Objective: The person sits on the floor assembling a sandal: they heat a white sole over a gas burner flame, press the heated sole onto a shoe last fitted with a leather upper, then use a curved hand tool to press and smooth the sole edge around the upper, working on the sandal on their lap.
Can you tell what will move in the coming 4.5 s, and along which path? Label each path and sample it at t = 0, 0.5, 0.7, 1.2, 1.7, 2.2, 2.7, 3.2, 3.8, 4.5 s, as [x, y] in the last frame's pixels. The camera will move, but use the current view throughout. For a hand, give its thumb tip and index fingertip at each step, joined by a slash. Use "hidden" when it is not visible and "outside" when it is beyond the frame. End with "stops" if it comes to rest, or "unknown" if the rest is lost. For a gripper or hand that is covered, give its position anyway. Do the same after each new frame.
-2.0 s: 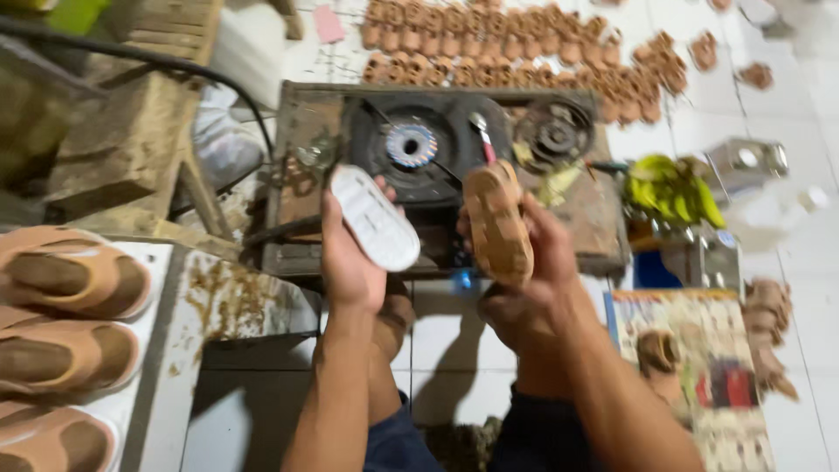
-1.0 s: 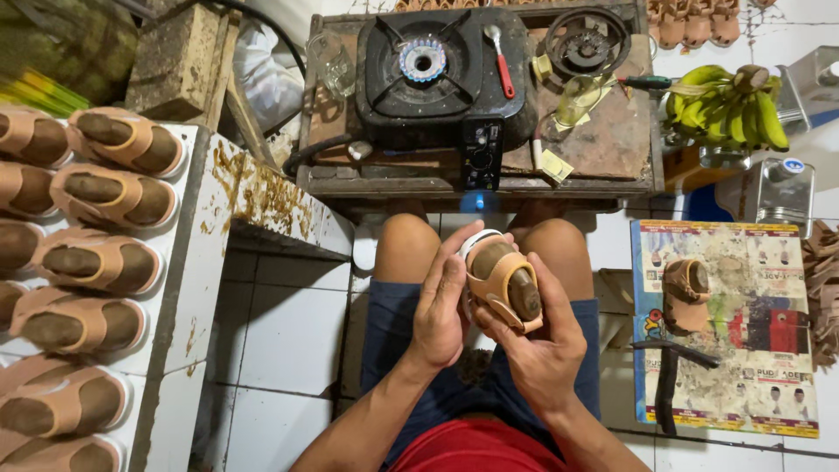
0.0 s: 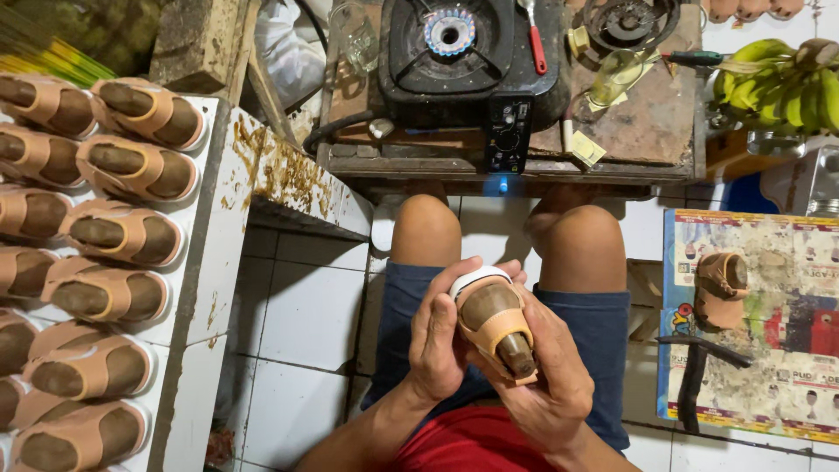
white sandal sole: [478, 277] [473, 281] [471, 281] [469, 285] [476, 302] [528, 345] [530, 383] [513, 374] [511, 388] [535, 326]
tan sandal upper on shoe last: [497, 328] [490, 332] [489, 332] [494, 331] [502, 343] [517, 415] [536, 440] [518, 431] [515, 440] [510, 339]
left hand: [439, 299]/[477, 262] [432, 304]/[473, 267] [432, 304]/[472, 269] [433, 307]/[472, 273] [446, 332]/[478, 291] [477, 370]/[520, 344] [508, 416]/[540, 381] [482, 382]/[510, 383] [481, 402]/[505, 395] [505, 327]/[501, 270]
right hand: [470, 353]/[525, 302] [464, 357]/[518, 304] [463, 358]/[517, 305] [469, 354]/[517, 299] [474, 365]/[519, 307] [556, 425]/[527, 405] [561, 445]/[565, 388] [520, 429]/[541, 383] [520, 438]/[543, 390] [503, 403]/[523, 338]

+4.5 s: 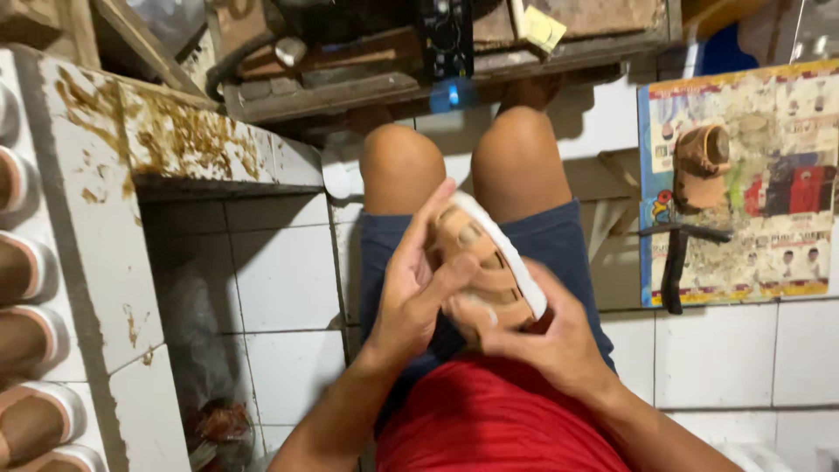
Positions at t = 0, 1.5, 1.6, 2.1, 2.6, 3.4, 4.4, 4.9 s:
white sandal sole: [505, 252] [514, 245] [514, 261] [516, 284] [509, 267] [522, 278] [524, 265] [523, 258]
tan sandal upper on shoe last: [480, 271] [483, 262] [481, 277] [488, 316] [484, 314] [525, 338] [494, 269] [493, 264]
dark curved cobbler's hammer: [678, 250] [678, 250] [678, 250] [678, 250] [678, 250] [678, 250] [611, 230] [622, 268]
left hand: [468, 264]/[456, 196] [468, 256]/[445, 185] [448, 245]/[477, 194] [467, 307]/[482, 232] [493, 330]/[491, 248] [572, 353]/[519, 301] [483, 249]/[499, 211] [484, 239]/[502, 208]
right hand: [484, 340]/[496, 264] [509, 316]/[492, 268] [511, 336]/[506, 267] [538, 302]/[525, 252] [541, 307]/[529, 257] [639, 239]/[664, 193] [557, 239]/[531, 227] [561, 276]/[541, 256]

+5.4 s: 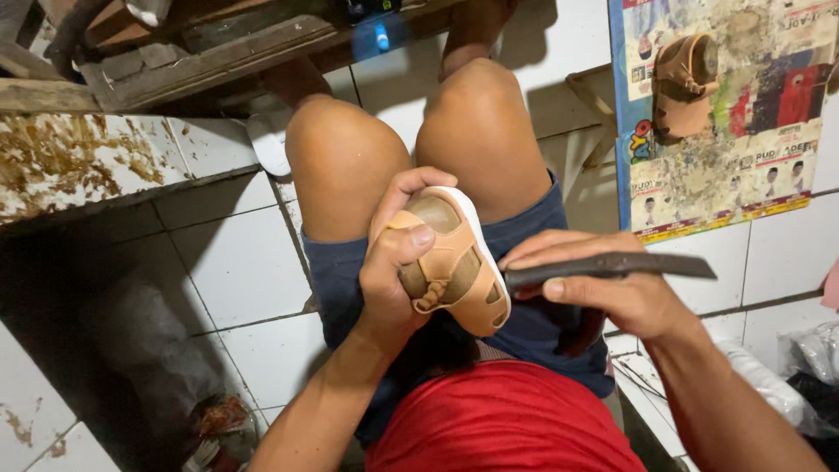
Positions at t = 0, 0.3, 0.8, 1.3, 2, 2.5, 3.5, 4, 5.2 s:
white sandal sole: [486, 252] [488, 247] [480, 230] [508, 288] [511, 272] [505, 256] [501, 237] [481, 216] [463, 206]
tan sandal upper on shoe last: [454, 262] [455, 260] [449, 255] [479, 319] [467, 292] [465, 282] [462, 263] [444, 259] [448, 264]
dark curved cobbler's hammer: [606, 271] [613, 286] [630, 316] [635, 261] [604, 206] [619, 250] [621, 303] [611, 310] [608, 263]
left hand: [425, 239]/[448, 182] [417, 228]/[441, 177] [372, 224]/[404, 187] [506, 343]/[498, 285] [486, 278]/[482, 248] [458, 236]/[469, 223] [440, 215]/[463, 209] [448, 229]/[449, 204] [463, 242]/[453, 219]
right hand: [546, 292]/[517, 270] [557, 305]/[523, 281] [588, 309]/[546, 273] [598, 269]/[541, 263] [561, 257]/[519, 238] [554, 279]/[527, 250] [564, 311]/[539, 287] [527, 300]/[512, 271] [521, 256]/[505, 229]

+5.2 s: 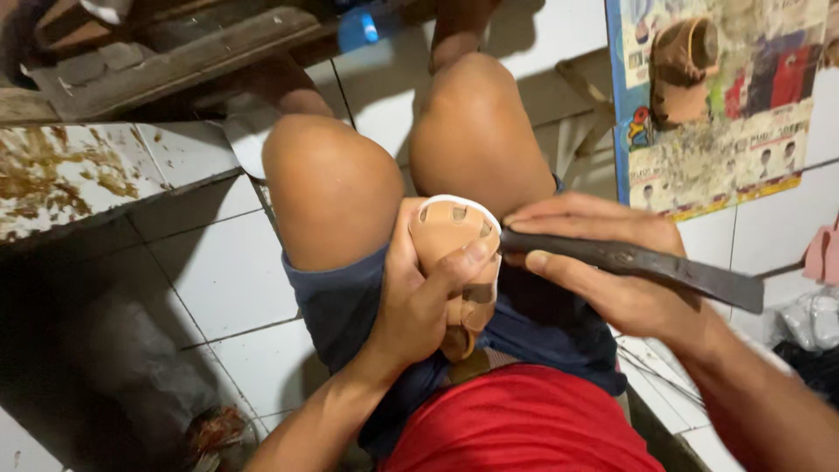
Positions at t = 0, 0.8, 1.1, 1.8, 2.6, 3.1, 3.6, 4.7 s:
white sandal sole: [469, 206] [477, 214] [486, 220] [503, 240] [503, 243] [447, 212] [431, 158] [433, 164]
tan sandal upper on shoe last: [456, 267] [465, 276] [469, 270] [489, 279] [494, 279] [378, 212] [390, 187] [398, 200]
dark curved cobbler's hammer: [632, 262] [631, 250] [639, 230] [645, 195] [671, 234] [633, 243] [599, 286] [619, 250]
left hand: [473, 244]/[458, 219] [489, 259]/[470, 227] [501, 275]/[482, 242] [522, 294]/[504, 260] [525, 294]/[505, 258] [413, 271]/[279, 118] [403, 174]/[351, 140] [432, 207]/[314, 155]
right hand: [534, 257]/[515, 229] [558, 262]/[531, 239] [573, 263]/[538, 238] [578, 250]/[537, 234] [577, 270]/[542, 253] [620, 234]/[556, 214] [541, 257]/[518, 216] [546, 265]/[516, 240]

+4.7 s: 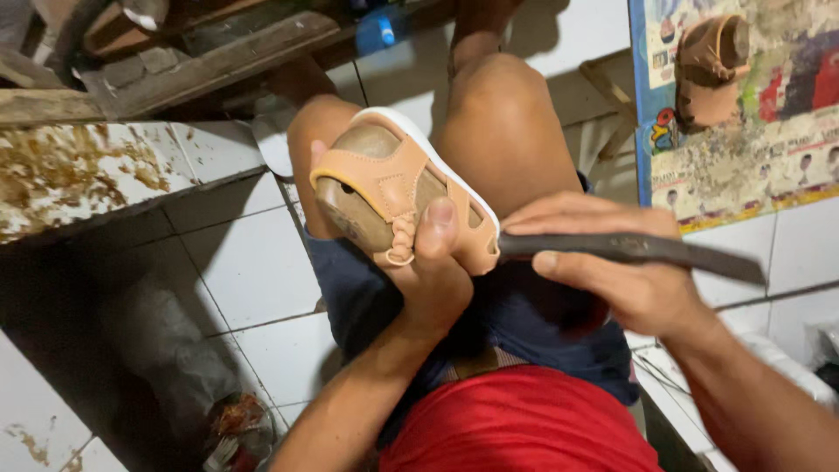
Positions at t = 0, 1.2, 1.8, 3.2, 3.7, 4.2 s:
white sandal sole: [439, 160] [450, 173] [477, 169] [472, 211] [473, 198] [475, 216]
tan sandal upper on shoe last: [404, 194] [411, 203] [439, 211] [437, 242] [446, 248] [445, 260]
dark curved cobbler's hammer: [627, 249] [624, 265] [635, 249] [619, 234] [624, 224] [611, 221]
left hand: [436, 202]/[326, 150] [448, 215]/[428, 205] [488, 232]/[378, 172] [443, 236]/[436, 166] [457, 242]/[449, 172] [448, 259]/[443, 180]
right hand: [550, 263]/[522, 237] [579, 274]/[533, 252] [552, 257]/[527, 232] [536, 255]/[507, 233] [537, 243]/[511, 223] [559, 236]/[517, 224]

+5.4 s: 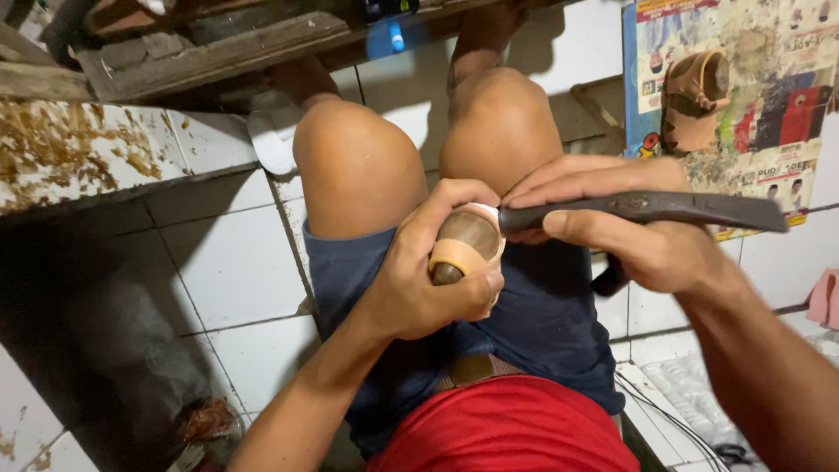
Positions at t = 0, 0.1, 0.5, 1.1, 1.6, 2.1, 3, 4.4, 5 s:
white sandal sole: [485, 211] [487, 215] [493, 219] [521, 214] [537, 235] [549, 227] [553, 311] [551, 268] [565, 311]
tan sandal upper on shoe last: [465, 253] [468, 258] [500, 272] [542, 268] [543, 290] [565, 278] [551, 357] [554, 318] [564, 356]
dark curved cobbler's hammer: [636, 210] [642, 199] [659, 194] [690, 226] stops
left hand: [493, 281]/[491, 210] [502, 287]/[497, 205] [543, 355]/[503, 190] [497, 254]/[519, 185] [502, 240]/[546, 214] [555, 277]/[563, 204] [591, 418]/[579, 313] [594, 381]/[572, 249] [612, 414]/[597, 307]
right hand: [564, 218]/[529, 205] [567, 218]/[533, 208] [632, 169]/[643, 139] [555, 325]/[596, 232] [540, 328]/[585, 259] [557, 321]/[603, 255] [555, 417]/[552, 273] [554, 382]/[611, 283] [572, 424]/[579, 253]

